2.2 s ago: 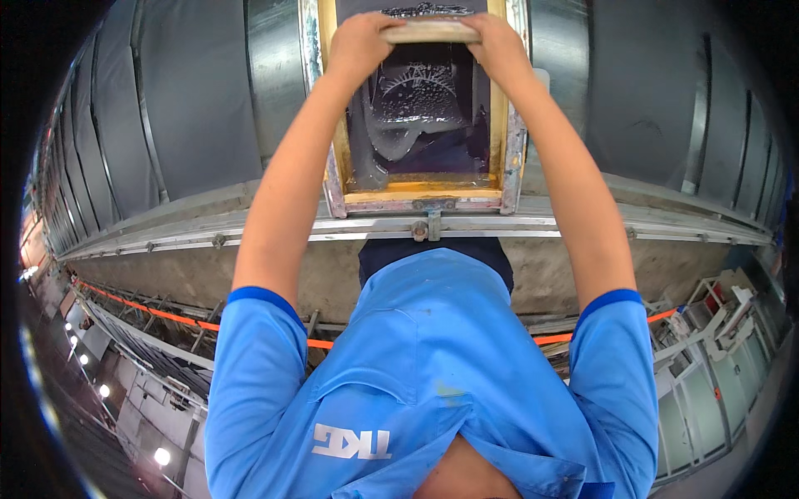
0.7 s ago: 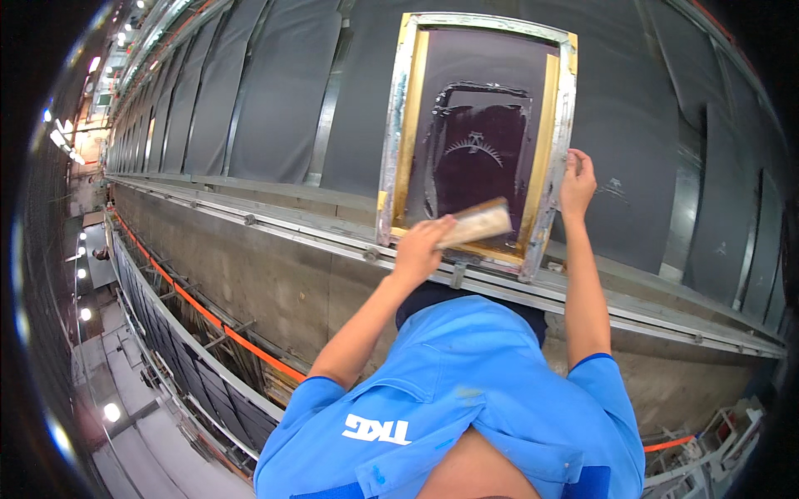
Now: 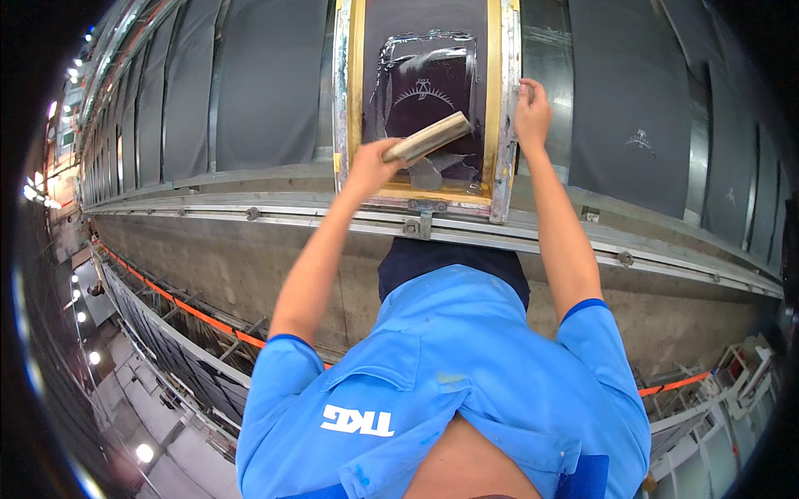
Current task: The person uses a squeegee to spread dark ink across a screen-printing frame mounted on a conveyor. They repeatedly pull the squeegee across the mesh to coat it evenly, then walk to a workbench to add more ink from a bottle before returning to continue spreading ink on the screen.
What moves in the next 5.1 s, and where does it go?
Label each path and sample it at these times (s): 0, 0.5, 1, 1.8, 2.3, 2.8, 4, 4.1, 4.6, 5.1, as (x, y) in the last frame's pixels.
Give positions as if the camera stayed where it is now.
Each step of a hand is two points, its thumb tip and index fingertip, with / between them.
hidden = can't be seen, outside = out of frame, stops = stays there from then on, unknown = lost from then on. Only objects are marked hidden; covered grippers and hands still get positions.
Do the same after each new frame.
wooden squeegee: (428, 138) (426, 111) (429, 142) (428, 148) (435, 58) (400, 177) (282, 76) (281, 97) (276, 92) (276, 153)
metal screen-printing frame: (424, 90) (425, 95) (425, 95) (425, 95) (438, 94) (384, 85) (269, 110) stops
left hand: (403, 162)/(403, 144) (391, 115)/(399, 104) (394, 146)/(411, 135) (394, 153)/(410, 142) (403, 71)/(411, 55) (366, 195)/(381, 171) (262, 87)/(270, 75) (260, 108)/(268, 94) (256, 100)/(264, 85) (255, 160)/(262, 149)
right hand: (523, 88)/(522, 84) (471, 65)/(489, 47) (463, 161)/(453, 135) (464, 169)/(456, 142) (528, 93)/(531, 91) (494, 72)/(494, 73) (301, 75)/(303, 64) (303, 100)/(297, 86) (298, 95)/(292, 80) (301, 166)/(291, 148)

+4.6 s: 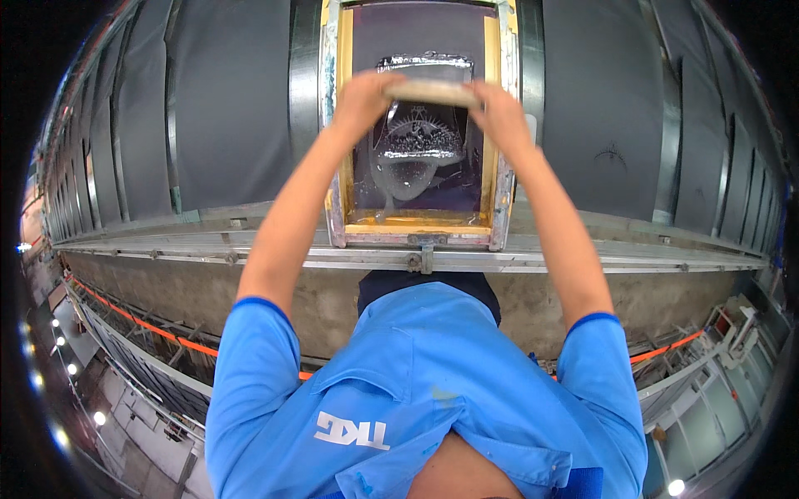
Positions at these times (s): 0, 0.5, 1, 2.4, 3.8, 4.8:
wooden squeegee: (431, 92) (425, 177) (421, 73) (241, 139) (240, 203) (209, 218)
metal screen-printing frame: (419, 117) (419, 117) (417, 108) (240, 139) (235, 140) (192, 150)
left hand: (384, 95)/(402, 77) (380, 181)/(399, 168) (382, 87)/(394, 67) (218, 154)/(227, 137) (218, 203)/(224, 191) (198, 234)/(196, 218)
right hand: (473, 107)/(466, 85) (463, 197)/(456, 174) (518, 114)/(524, 104) (302, 116)/(317, 103) (266, 213)/(256, 192) (237, 116)/(248, 109)

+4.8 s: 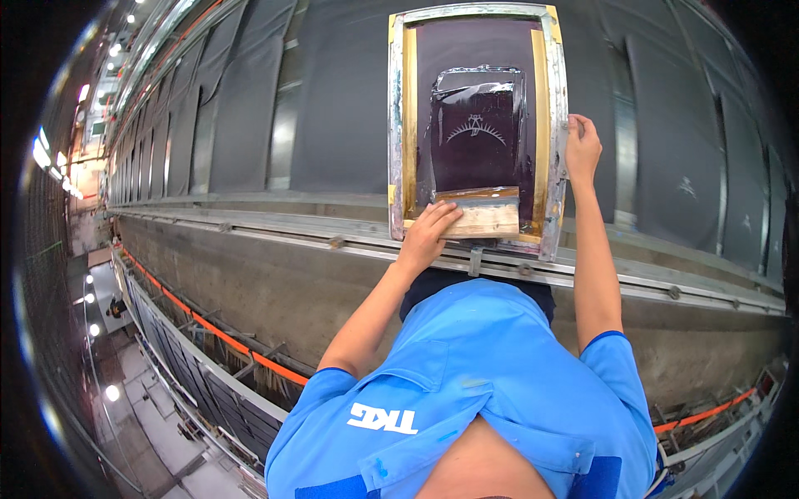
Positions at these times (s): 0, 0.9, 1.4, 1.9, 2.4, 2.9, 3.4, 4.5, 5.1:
wooden squeegee: (478, 216) (379, 103) (374, 178) (387, 86) (366, 190) (378, 102) (305, 200) (261, 109) (262, 150)
metal screen-printing frame: (476, 126) (385, 130) (385, 130) (385, 130) (385, 130) (391, 131) (302, 134) (250, 146) (250, 146)
left hand: (441, 232)/(460, 209) (354, 114)/(362, 101) (345, 182)/(362, 169) (360, 95)/(367, 83) (336, 191)/(350, 176) (347, 122)/(352, 104) (284, 214)/(289, 195) (251, 118)/(257, 107) (247, 155)/(253, 142)
right hand: (571, 118)/(572, 117) (420, 93)/(428, 73) (402, 191)/(396, 169) (412, 94)/(410, 81) (391, 195)/(398, 179) (462, 104)/(469, 105) (360, 107)/(371, 106) (271, 107)/(271, 96) (279, 154)/(278, 140)

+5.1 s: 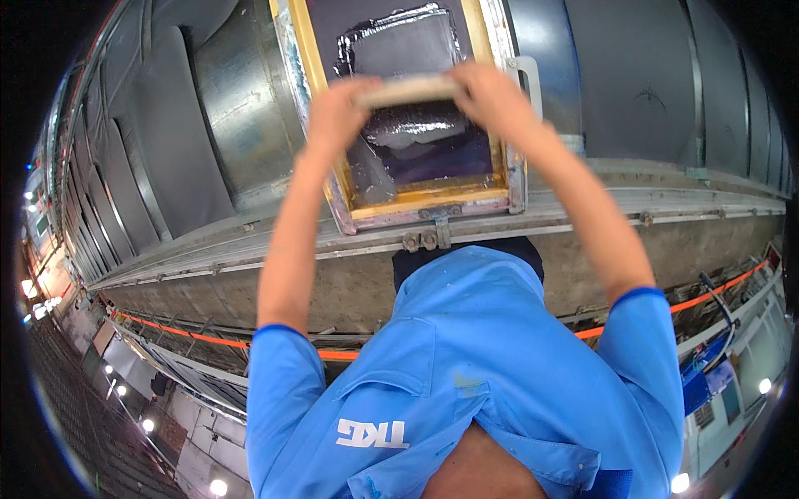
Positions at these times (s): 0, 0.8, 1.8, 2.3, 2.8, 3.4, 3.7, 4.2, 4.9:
wooden squeegee: (409, 91) (400, 85) (244, 214) (219, 219) (175, 139) (200, 207) (179, 134) (211, 228) (204, 205)
metal screen-printing frame: (402, 87) (406, 79) (203, 160) (189, 170) (193, 171) (193, 171) (193, 171) (193, 171) (208, 150)
left hand: (361, 106)/(377, 80) (363, 111)/(367, 86) (239, 239)/(231, 221) (210, 235)/(208, 220) (174, 154)/(176, 140) (191, 213)/(189, 202) (167, 152)/(167, 141) (201, 228)/(200, 218) (195, 222)/(191, 208)
right hand: (461, 95)/(448, 72) (506, 92)/(518, 70) (251, 108)/(257, 99) (221, 142)/(223, 134) (177, 139)/(175, 118) (218, 203)/(204, 192) (196, 130)/(190, 118) (226, 228)/(216, 213) (226, 127)/(230, 117)

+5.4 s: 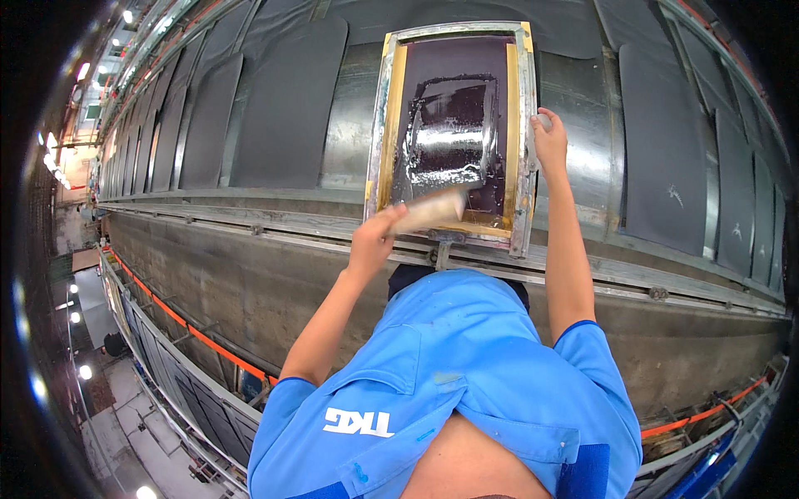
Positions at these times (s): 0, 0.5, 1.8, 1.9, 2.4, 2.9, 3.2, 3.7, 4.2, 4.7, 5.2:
wooden squeegee: (427, 212) (392, 122) (438, 226) (433, 243) (379, 159) (443, 176) (453, 199) (392, 191) (270, 185) (257, 177) (283, 179)
metal screen-printing frame: (452, 136) (453, 130) (451, 138) (448, 138) (449, 130) (450, 129) (448, 134) (373, 124) (293, 136) (275, 135) (273, 138)
left hand: (390, 229)/(404, 208) (394, 144)/(385, 142) (397, 233)/(423, 215) (395, 245)/(418, 228) (379, 185)/(369, 178) (421, 198)/(428, 178) (420, 202)/(439, 187) (365, 212)/(376, 188) (254, 203)/(256, 186) (245, 193)/(245, 183) (264, 177)/(280, 171)
right hand: (531, 117)/(537, 111) (529, 122)/(537, 115) (524, 118)/(534, 110) (525, 119)/(535, 111) (521, 115)/(532, 108) (521, 115)/(532, 107) (530, 114)/(535, 108) (462, 97)/(465, 91) (360, 119)/(367, 113) (335, 120)/(345, 112) (331, 121)/(343, 105)

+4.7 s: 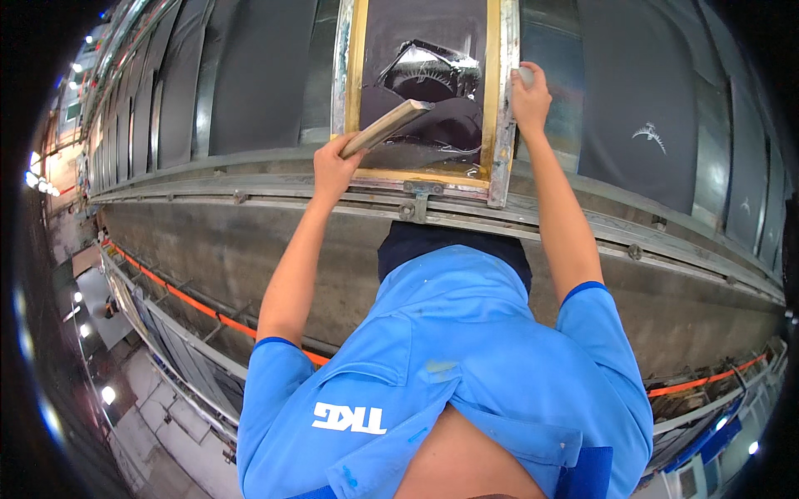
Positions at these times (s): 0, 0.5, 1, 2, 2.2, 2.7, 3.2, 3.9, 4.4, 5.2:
wooden squeegee: (386, 128) (421, 134) (437, 77) (426, 138) (429, 104) (434, 89) (420, 154) (419, 94) (422, 105) (422, 127)
left hand: (365, 151)/(363, 136) (391, 128)/(408, 121) (398, 83)/(417, 70) (387, 139)/(405, 124) (393, 107)/(405, 90) (394, 108)/(408, 86) (386, 181)/(397, 152) (385, 93)/(397, 82) (382, 110)/(404, 97) (378, 128)/(397, 114)
right hand: (518, 73)/(526, 66) (513, 73)/(527, 57) (472, 95)/(465, 72) (462, 156)/(459, 130) (494, 117)/(506, 102) (533, 67)/(534, 65) (523, 63)/(523, 61) (516, 63)/(526, 56) (459, 124)/(451, 98) (459, 147)/(455, 122)

